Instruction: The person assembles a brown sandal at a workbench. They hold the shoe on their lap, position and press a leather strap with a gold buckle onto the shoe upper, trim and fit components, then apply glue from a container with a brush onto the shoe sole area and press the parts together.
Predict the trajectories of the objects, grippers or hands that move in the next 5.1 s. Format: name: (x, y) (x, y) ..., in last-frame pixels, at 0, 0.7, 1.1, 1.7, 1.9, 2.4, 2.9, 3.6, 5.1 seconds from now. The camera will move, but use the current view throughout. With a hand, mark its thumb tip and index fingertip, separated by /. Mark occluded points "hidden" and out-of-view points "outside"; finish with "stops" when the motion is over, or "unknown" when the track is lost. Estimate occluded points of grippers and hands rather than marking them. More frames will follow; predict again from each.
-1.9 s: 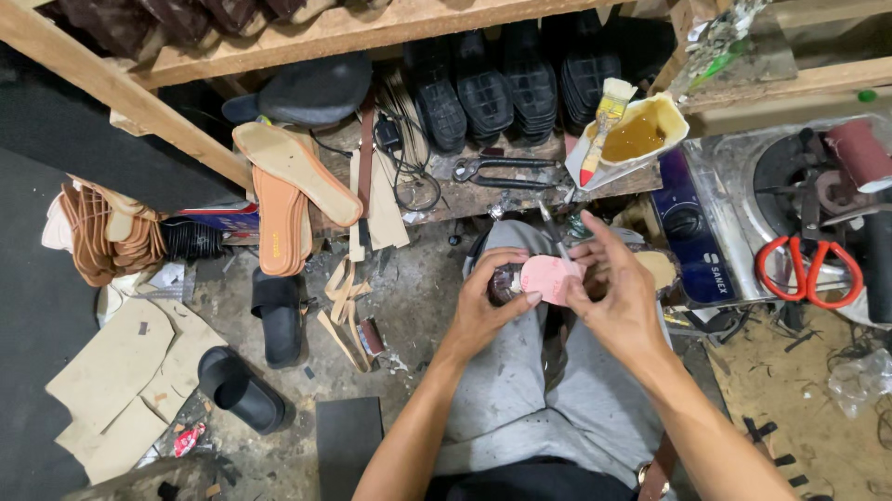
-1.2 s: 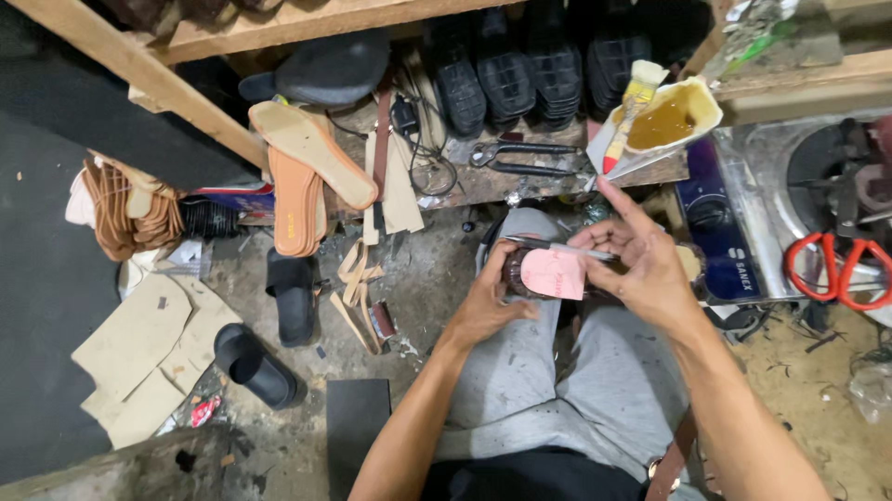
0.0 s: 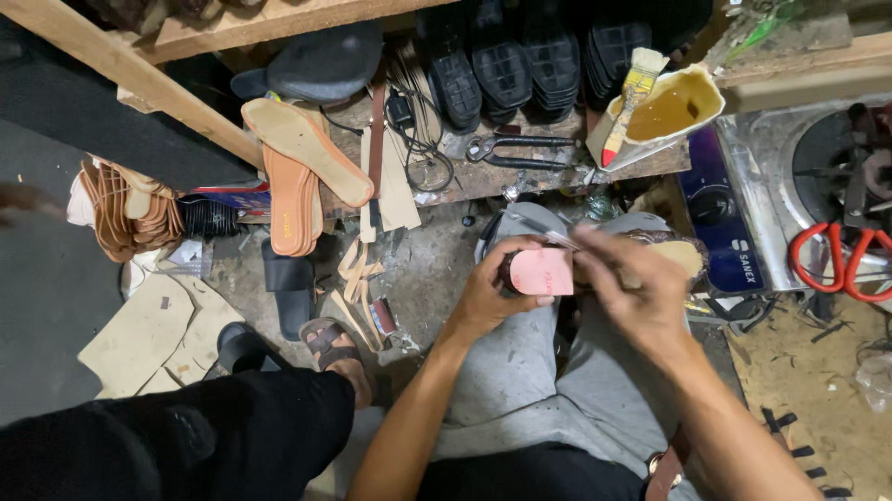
brown lace shoe on a last: (592, 267) (578, 285) (571, 284) (572, 293) (566, 297) (570, 305) (569, 308) (563, 310) (535, 338)
pink heel template: (541, 271) (519, 283) (517, 286) (515, 290) (512, 291) (520, 298) (755, 237) (741, 244) (741, 244)
grey pen: (569, 244) (608, 296) (615, 298) (608, 307) (628, 308) (568, 309) (648, 263) (770, 193) (476, 208)
left hand: (547, 301)/(537, 246) (521, 319)/(511, 259) (517, 322)/(509, 263) (515, 326)/(505, 266) (512, 328)/(504, 268) (507, 345)/(498, 282) (510, 343)/(504, 284) (508, 342)/(502, 286) (518, 384)/(501, 317)
right hand: (587, 257)/(588, 230) (602, 304)/(613, 250) (589, 292)/(597, 257) (575, 301)/(581, 275) (588, 300)/(580, 279) (534, 334)/(544, 276) (768, 243)/(804, 218) (762, 223)/(791, 190) (702, 479)/(696, 463)

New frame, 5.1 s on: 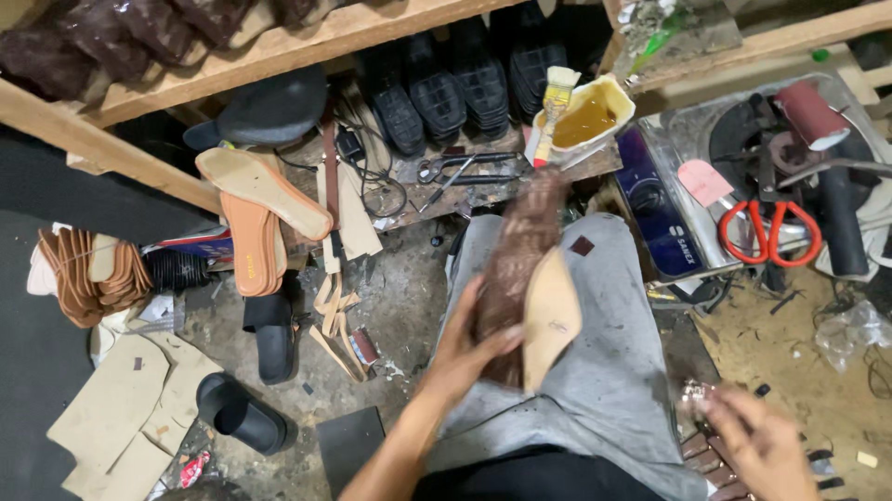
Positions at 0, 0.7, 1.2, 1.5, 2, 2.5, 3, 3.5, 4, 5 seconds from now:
brown lace shoe on a last: (527, 285) (497, 398) (497, 398) (497, 398) (501, 404) (606, 441) (627, 447) (519, 436) (518, 437) (508, 449)
brown strap with gold buckle: (695, 398) (504, 382) (505, 416) (509, 424) (510, 427) (607, 477) (633, 487) outside outside outside
left hand: (518, 331)/(491, 274) (442, 432)/(453, 399) (436, 444)/(444, 435) (433, 452)/(431, 463) (472, 440)/(474, 446) (504, 464)/(509, 472) (519, 469)/(519, 475) (482, 471)/(477, 476) (483, 479)/(490, 468) (488, 467)/(506, 454)
right hand: (704, 402)/(695, 389) (547, 380)/(530, 357) (576, 410)/(566, 392) (601, 415)/(592, 405) (558, 430)/(542, 425) (616, 396)/(594, 381) (638, 443)/(629, 440) (590, 488)/(602, 480) (593, 494)/(601, 482) (559, 494)/(561, 474)

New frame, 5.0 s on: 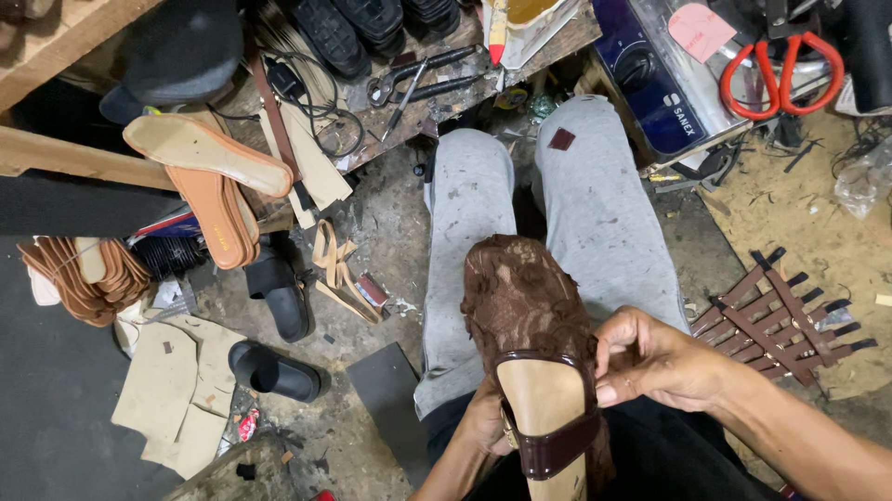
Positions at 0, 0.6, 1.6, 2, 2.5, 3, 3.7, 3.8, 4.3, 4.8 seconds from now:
brown lace shoe on a last: (537, 362) (552, 369) (531, 155) (534, 157) (533, 156) (533, 150) (527, 166) (524, 164) (521, 163) (530, 156)
brown strap with gold buckle: (555, 448) (520, 447) (513, 186) (517, 188) (522, 184) (516, 174) (511, 167) stops
left hand: (519, 380)/(537, 364) (534, 359)/(590, 366) (505, 203)/(491, 161) (509, 204)/(498, 163) (517, 192)/(493, 165) (509, 183)/(487, 161) (515, 188)/(492, 171) (517, 192)/(492, 169) (515, 188)/(489, 162) (503, 184)/(493, 154)
right hand: (601, 398)/(601, 377) (598, 370)/(557, 341) (532, 202)/(527, 187) (544, 196)/(538, 181) (536, 189)/(532, 172) (529, 187)/(530, 159) (528, 169)/(515, 153) (529, 164)/(521, 154) (534, 178)/(524, 165) (518, 204)/(524, 174)

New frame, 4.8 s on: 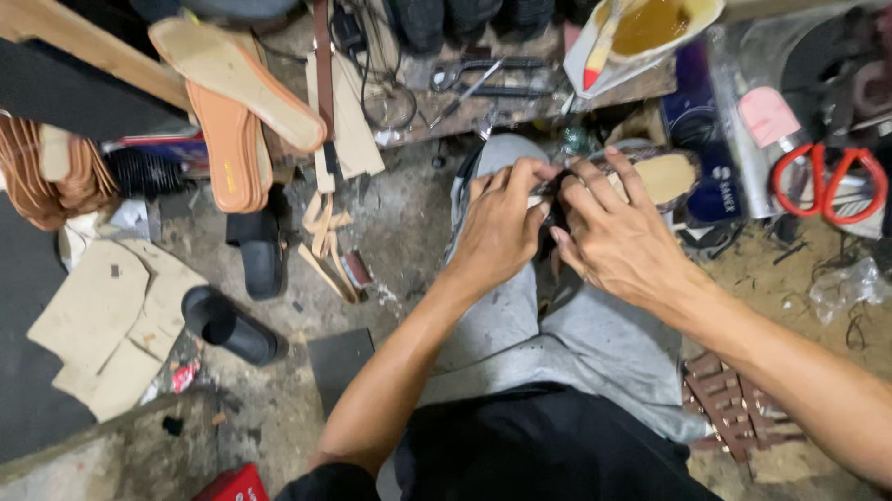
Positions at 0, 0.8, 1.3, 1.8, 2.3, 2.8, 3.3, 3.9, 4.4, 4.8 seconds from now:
brown lace shoe on a last: (585, 188) (611, 202) (624, 246) (557, 249) (572, 255) (576, 229) (572, 233) (559, 244) (569, 225) (559, 199)
brown strap with gold buckle: (553, 198) (604, 264) (599, 315) (557, 287) (600, 242) (609, 275) (606, 273) (590, 279) (598, 267) (584, 217)
left hand: (543, 208)/(545, 174) (557, 282)/(566, 228) (491, 205)/(579, 178) (474, 171)/(593, 176) (472, 212)/(533, 159) (578, 253)/(544, 179) (587, 282)/(540, 187) (614, 304)/(557, 214) (567, 241)/(543, 191) (536, 201)/(525, 178)
right hand: (555, 234)/(569, 204) (676, 304)/(720, 241) (576, 383)/(741, 301) (550, 401)/(701, 303) (662, 319)/(619, 270) (639, 297)/(585, 284) (631, 304)/(590, 288) (653, 301)/(611, 269) (639, 284)/(600, 273) (867, 171)/outside

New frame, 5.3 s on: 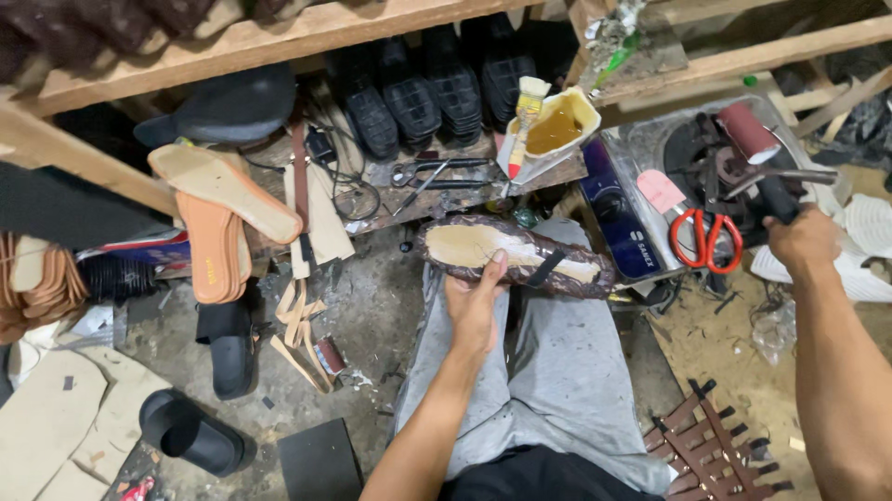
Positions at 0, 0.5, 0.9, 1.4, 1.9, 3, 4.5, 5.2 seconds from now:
brown lace shoe on a last: (516, 257) (517, 251) (513, 255) (514, 256) (481, 290) (514, 265) (470, 259) (503, 267)
brown strap with gold buckle: (545, 267) (548, 260) (539, 262) (548, 264) (501, 282) (521, 280) (471, 277) (518, 265)
black-handled cobbler's hammer: (778, 199) (817, 233) (631, 305) (637, 328) (652, 420) stops
left hand: (499, 260)/(485, 243) (502, 253)/(482, 237) (502, 256)/(490, 243) (501, 263)/(484, 247) (417, 259)/(460, 232) (520, 322)/(510, 274) (412, 279)/(484, 264) (486, 306)/(469, 270)
right hand: (758, 218)/(793, 208) (789, 281)/(792, 269) (596, 327)/(604, 310) (607, 321)/(606, 322) (631, 410)/(633, 397) (530, 359)/(556, 303) (566, 298)/(565, 280) (544, 294)/(554, 263)

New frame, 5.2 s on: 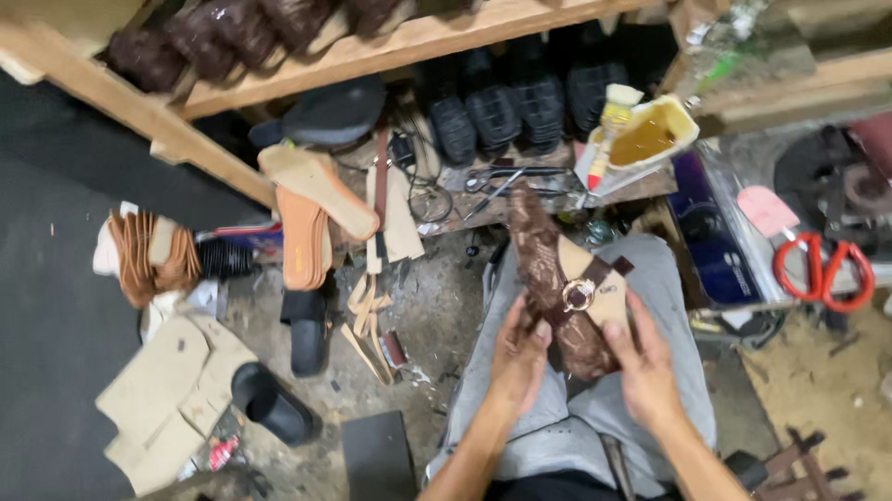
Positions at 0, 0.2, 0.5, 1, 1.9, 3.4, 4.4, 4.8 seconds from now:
brown lace shoe on a last: (569, 285) (566, 318) (564, 331) (566, 334) (572, 319) (566, 297) (643, 325) (602, 345)
brown strap with gold buckle: (587, 285) (576, 303) (570, 319) (570, 322) (584, 326) (556, 314) (632, 365) (623, 392)
left hand: (546, 326)/(532, 284) (568, 366)/(543, 308) (567, 366)/(555, 329) (573, 376)/(558, 333) (499, 272)/(530, 252) (549, 335)/(568, 309) (581, 350)/(573, 305) (636, 393)/(598, 319)
right hand: (613, 320)/(629, 286) (628, 323)/(618, 288) (631, 328)/(612, 292) (631, 329)/(614, 295) (585, 390)/(607, 327) (647, 399)/(681, 352) (699, 372)/(622, 345) (652, 378)/(599, 393)

